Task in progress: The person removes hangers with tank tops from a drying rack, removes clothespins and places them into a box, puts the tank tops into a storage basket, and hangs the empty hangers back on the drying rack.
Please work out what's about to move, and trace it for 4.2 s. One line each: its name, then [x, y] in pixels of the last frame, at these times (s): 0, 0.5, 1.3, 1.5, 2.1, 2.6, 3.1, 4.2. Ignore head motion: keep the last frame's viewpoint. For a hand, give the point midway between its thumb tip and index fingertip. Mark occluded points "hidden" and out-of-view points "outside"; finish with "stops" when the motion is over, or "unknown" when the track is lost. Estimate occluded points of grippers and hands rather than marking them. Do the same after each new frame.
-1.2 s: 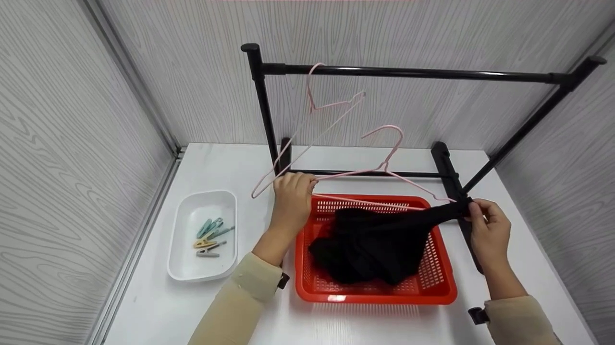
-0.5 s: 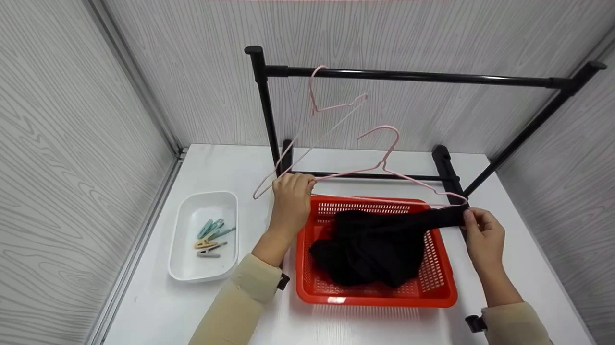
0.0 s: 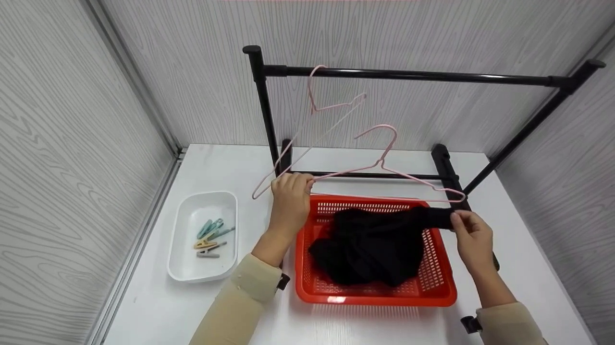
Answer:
right hand: [447, 211] [421, 218] [395, 235] [394, 237] [402, 228] [421, 213] [449, 190] [438, 195]

